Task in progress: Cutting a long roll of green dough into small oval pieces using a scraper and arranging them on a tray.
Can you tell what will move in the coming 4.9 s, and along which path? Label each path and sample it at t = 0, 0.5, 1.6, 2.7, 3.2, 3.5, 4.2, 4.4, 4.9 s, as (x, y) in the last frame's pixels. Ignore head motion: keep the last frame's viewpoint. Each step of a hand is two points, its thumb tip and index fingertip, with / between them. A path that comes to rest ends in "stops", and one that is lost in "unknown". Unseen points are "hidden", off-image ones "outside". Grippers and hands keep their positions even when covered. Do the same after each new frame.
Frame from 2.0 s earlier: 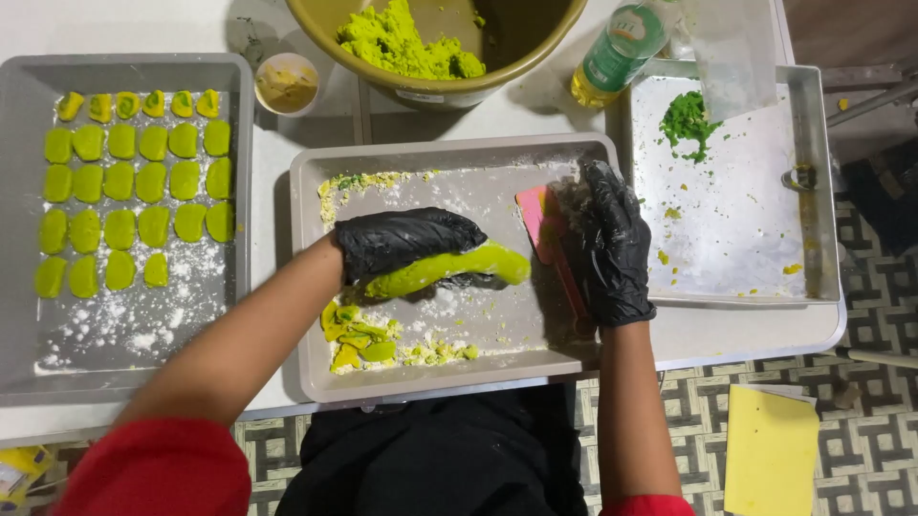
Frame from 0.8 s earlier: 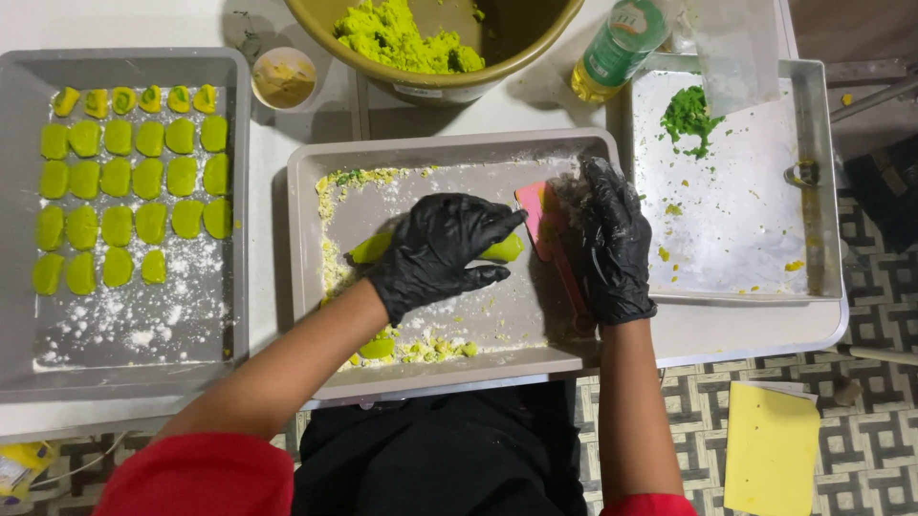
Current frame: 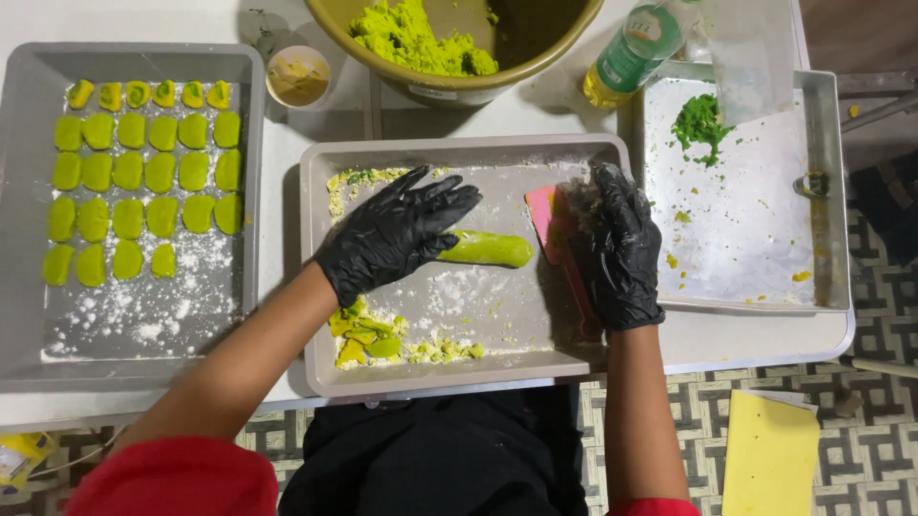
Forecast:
pink spatula scraper: (565, 255) (565, 255) (565, 255) (569, 280) (539, 291) (555, 285) (549, 277) (582, 285) (556, 285)
left hand: (452, 236)/(475, 203) (432, 270)/(441, 232) (463, 266)/(490, 217) (496, 275)/(518, 228) (512, 254)/(511, 221) (511, 254)/(506, 219) (514, 258)/(503, 216) (482, 270)/(500, 206) (435, 266)/(453, 188)
right hand: (594, 208)/(597, 167) (591, 213)/(589, 171) (579, 253)/(590, 227) (561, 321)/(574, 276) (517, 330)/(540, 291) (539, 331)/(551, 289) (542, 303)/(552, 267) (559, 312)/(582, 276) (529, 322)/(543, 279)

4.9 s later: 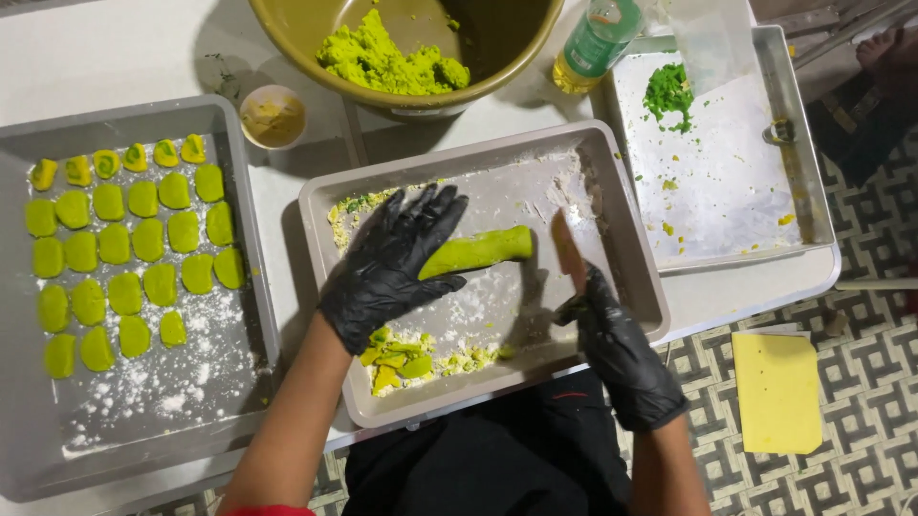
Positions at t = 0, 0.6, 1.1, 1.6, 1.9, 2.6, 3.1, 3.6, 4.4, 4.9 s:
long green dough roll: (459, 255) (450, 260) (452, 257) (451, 262) (452, 262) (453, 265) (450, 266) (451, 267) (440, 274) (461, 263)
pink spatula scraper: (581, 278) (589, 262) (561, 242) (536, 197) (534, 201) (492, 218) (465, 240) (433, 225) (472, 239) (417, 325)
left hand: (463, 283)/(465, 204) (416, 297)/(417, 235) (510, 265)/(493, 201) (524, 266)/(495, 187) (534, 258)/(498, 182) (456, 288)/(423, 209) (390, 298)/(369, 228) (384, 285)/(363, 234) (352, 274)/(325, 216) (439, 268)/(441, 248)
right hand: (561, 318)/(564, 273) (592, 290)/(573, 254) (580, 247)/(557, 232) (528, 226)/(536, 203) (519, 217)/(530, 202) (467, 227)/(486, 224) (421, 249)/(456, 239) (407, 253)/(455, 231) (473, 244)/(478, 267) (408, 360)/(415, 316)

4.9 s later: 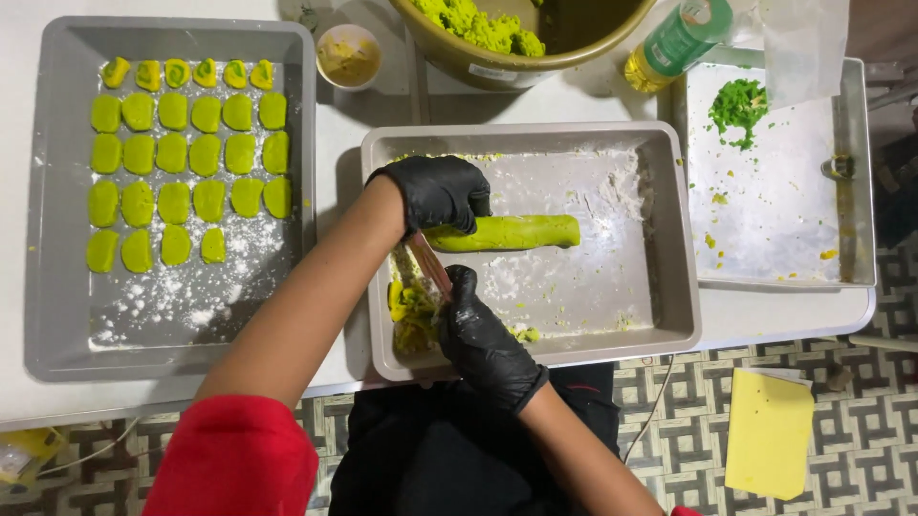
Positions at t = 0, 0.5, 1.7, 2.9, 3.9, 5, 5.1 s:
pink spatula scraper: (446, 287) (455, 276) (610, 233) (407, 221) (408, 213) (412, 214) (400, 212)
left hand: (479, 233)/(483, 215) (472, 234)/(478, 215) (410, 260)/(408, 226) (416, 229)/(407, 210) (430, 216)/(412, 208) (434, 222)/(415, 204) (433, 223)/(413, 200)
right hand: (431, 319)/(444, 279) (436, 313)/(446, 277) (592, 258)/(617, 226) (449, 246)/(453, 203) (433, 232)/(440, 218) (493, 253)/(490, 204) (490, 253)/(501, 218)

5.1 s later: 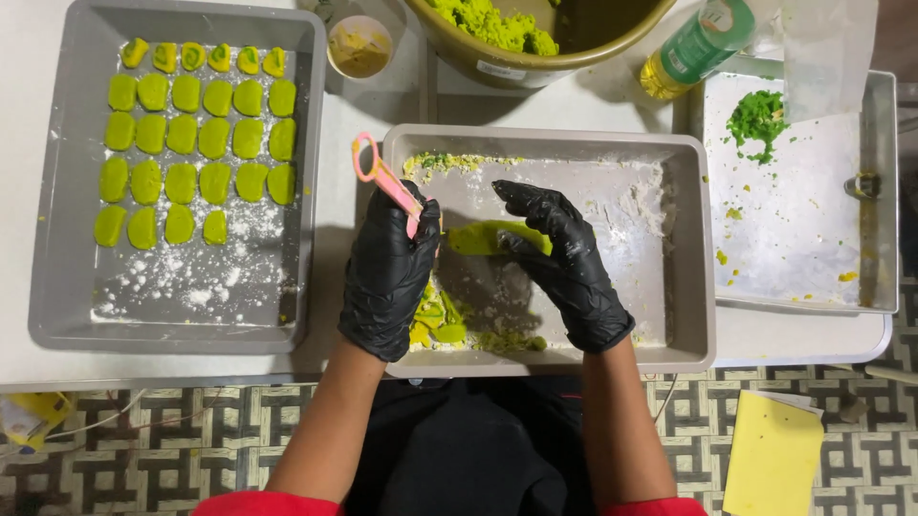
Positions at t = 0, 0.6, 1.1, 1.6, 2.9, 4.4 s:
pink spatula scraper: (407, 202) (598, 219) (487, 260) (528, 246) (728, 278) (720, 294)
left hand: (440, 216)/(421, 191) (536, 254)/(530, 207) (513, 227)/(521, 202) (508, 217)/(529, 204) (535, 230)/(543, 192) (531, 271)/(545, 226)
right hand: (493, 248)/(507, 215) (541, 242)/(565, 210) (490, 249)/(488, 227) (505, 243)/(504, 232) (674, 270)/(703, 265) (656, 282)/(704, 276)

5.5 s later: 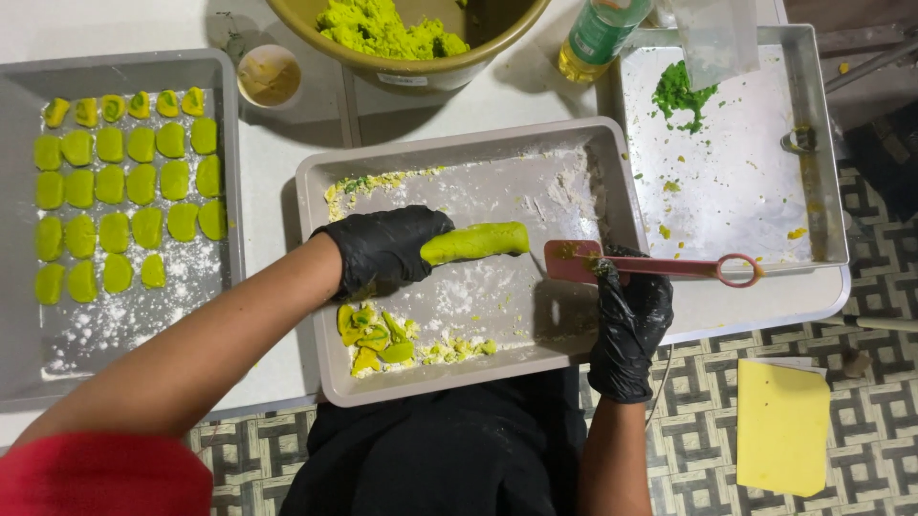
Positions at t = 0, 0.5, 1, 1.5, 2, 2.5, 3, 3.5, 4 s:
long green dough roll: (450, 247) (452, 248) (453, 263) (473, 266) (459, 252) (456, 247) stops
pink spatula scraper: (648, 265) (603, 240) (606, 240) (635, 241) (642, 245) (654, 261) (598, 289) (521, 233) (545, 224)
left hand: (436, 273)/(450, 230) (430, 276)/(450, 226) (449, 298)/(459, 254) (457, 262)/(467, 269) (453, 262)/(447, 256) (431, 241)/(429, 210) (428, 270)/(437, 216) (484, 258)/(484, 211) (475, 261)/(483, 211)
right hand: (588, 262)/(633, 248) (554, 242)/(586, 222) (571, 237)/(595, 227) (597, 235)/(619, 231) (604, 240)/(631, 230) (621, 255)/(635, 243) (596, 295)/(590, 267) (505, 239)/(505, 237) (521, 245)/(525, 238)

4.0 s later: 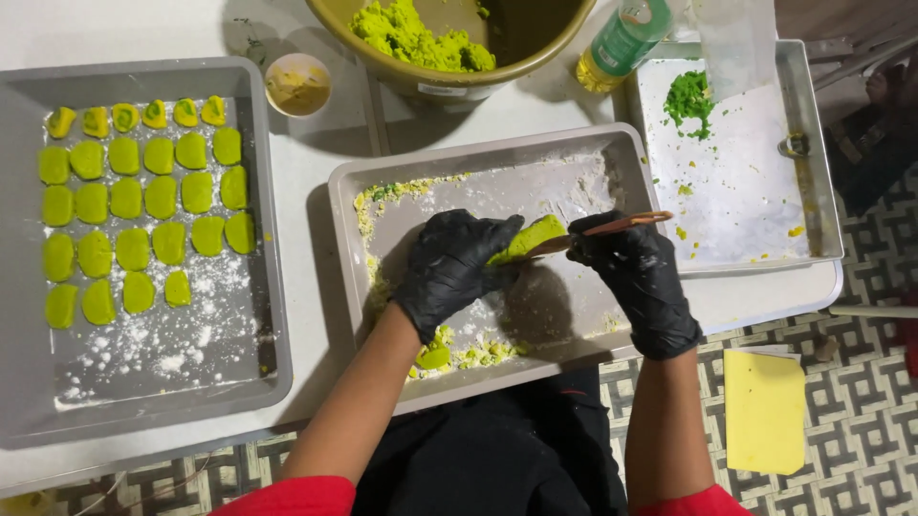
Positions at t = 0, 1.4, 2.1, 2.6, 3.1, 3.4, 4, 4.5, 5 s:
pink spatula scraper: (592, 232) (690, 224) (633, 215) (615, 217) (671, 226) (634, 220) (648, 213) (616, 224) (563, 265)
left hand: (516, 269)/(522, 221) (503, 242)/(499, 195) (551, 270)/(561, 195) (547, 272)/(559, 196) (581, 262)/(556, 195) (586, 267)/(567, 198) (571, 264)/(564, 194) (561, 255)/(567, 188) (496, 255)/(511, 215)
right hand: (568, 253)/(573, 247) (658, 218)/(694, 209) (620, 207)/(624, 192) (592, 217)/(594, 201) (650, 217)/(660, 198) (611, 211)/(620, 197) (627, 216)/(640, 194) (595, 226)/(599, 197) (519, 273)/(522, 254)

